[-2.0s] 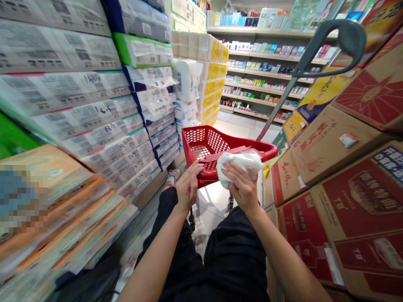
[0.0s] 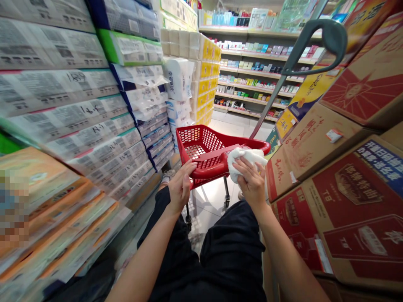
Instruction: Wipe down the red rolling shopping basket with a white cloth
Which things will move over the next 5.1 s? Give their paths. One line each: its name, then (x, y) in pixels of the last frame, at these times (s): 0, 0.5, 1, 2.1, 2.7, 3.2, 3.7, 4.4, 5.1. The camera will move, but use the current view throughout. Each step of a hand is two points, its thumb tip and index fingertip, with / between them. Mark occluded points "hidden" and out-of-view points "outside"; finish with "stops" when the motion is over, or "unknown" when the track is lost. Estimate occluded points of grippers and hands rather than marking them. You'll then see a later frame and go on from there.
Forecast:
white cloth: (246, 161) (220, 167) (244, 162) (218, 168) (244, 163) (217, 169) (242, 167) (221, 167) (216, 168)
right hand: (241, 173)/(232, 166) (209, 178)/(198, 172) (234, 172)/(226, 166) (204, 182)/(196, 174) (238, 178)/(230, 174) (203, 184)/(193, 177) (233, 183)/(227, 174) (210, 184)/(201, 180) (204, 184)/(194, 178)

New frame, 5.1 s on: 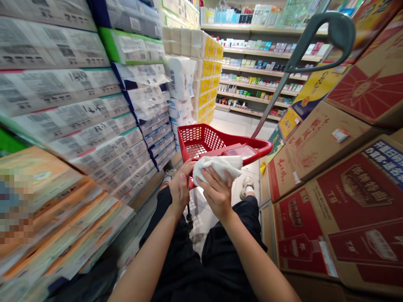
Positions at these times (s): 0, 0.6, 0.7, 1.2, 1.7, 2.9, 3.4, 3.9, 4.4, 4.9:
white cloth: (217, 169) (245, 161) (236, 162) (229, 164) (215, 167) (223, 166) (234, 164) (216, 166) (236, 162) (232, 161)
right hand: (206, 185)/(196, 178) (237, 173)/(229, 165) (226, 175)/(218, 167) (221, 179)/(211, 172) (200, 181)/(191, 173) (214, 182)/(203, 176) (223, 179)/(214, 170) (205, 183)/(194, 177) (226, 176)/(217, 167) (225, 175)/(214, 169)

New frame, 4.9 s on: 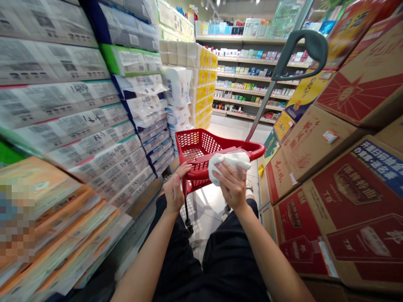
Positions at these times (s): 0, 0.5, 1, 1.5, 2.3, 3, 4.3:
white cloth: (229, 164) (234, 160) (216, 157) (233, 155) (217, 161) (235, 156) (225, 157)
red rolling shopping basket: (211, 154) (211, 154) (199, 149) (202, 151) stops
left hand: (175, 178)/(191, 170) (161, 172)/(179, 167) (192, 170)/(195, 155) (192, 173)/(197, 157) (195, 174)/(197, 158) (202, 175)/(203, 159) (198, 176)/(201, 159)
right hand: (222, 179)/(211, 173) (228, 171)/(217, 165) (207, 167)/(196, 161) (228, 164)/(218, 157) (207, 176)/(199, 166) (227, 167)/(219, 157) (219, 167)/(208, 160)

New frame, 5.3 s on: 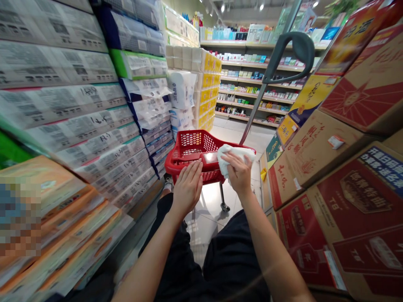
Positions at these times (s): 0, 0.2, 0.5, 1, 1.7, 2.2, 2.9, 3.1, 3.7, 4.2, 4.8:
white cloth: (236, 158) (249, 157) (226, 161) (243, 160) (220, 163) (243, 163) (235, 160) (244, 159) (223, 158) (240, 158) (236, 159)
right hand: (230, 163)/(220, 159) (243, 161)/(235, 155) (218, 172)/(208, 163) (237, 170)/(228, 161) (209, 177)/(200, 168) (237, 173)/(231, 163) (230, 171)/(220, 164) (238, 166)/(229, 160) (215, 167)/(205, 161) (231, 164)/(222, 158) (230, 168)/(221, 160)

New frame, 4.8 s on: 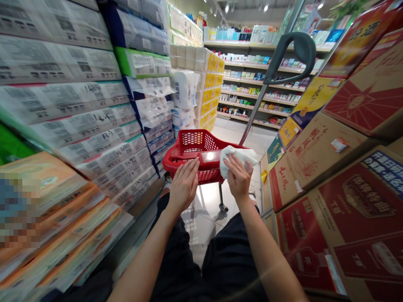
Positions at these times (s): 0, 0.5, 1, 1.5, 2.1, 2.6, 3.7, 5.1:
white cloth: (238, 159) (226, 161) (238, 163) (221, 163) (243, 163) (224, 160) (222, 161) (236, 163)
right hand: (232, 168)/(222, 161) (215, 174)/(206, 163) (231, 176)/(223, 167) (208, 177)/(200, 168) (237, 172)/(229, 165) (211, 170)/(206, 154) (208, 170)/(204, 157) (228, 170)/(225, 157)

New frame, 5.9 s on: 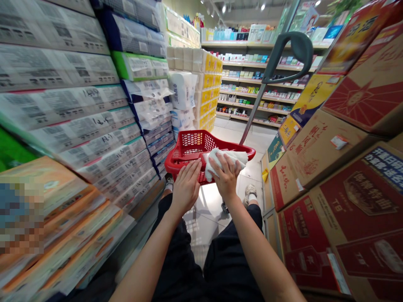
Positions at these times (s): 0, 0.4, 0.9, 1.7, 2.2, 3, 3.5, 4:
white cloth: (226, 162) (246, 160) (224, 162) (246, 163) (225, 160) (219, 161) (244, 160) (224, 163)
right hand: (210, 170)/(209, 159) (235, 164)/(235, 154) (208, 170)/(206, 160) (237, 161)/(236, 153) (212, 163)/(208, 156) (203, 165)/(199, 157) (237, 160)/(234, 152) (209, 171)/(206, 160)

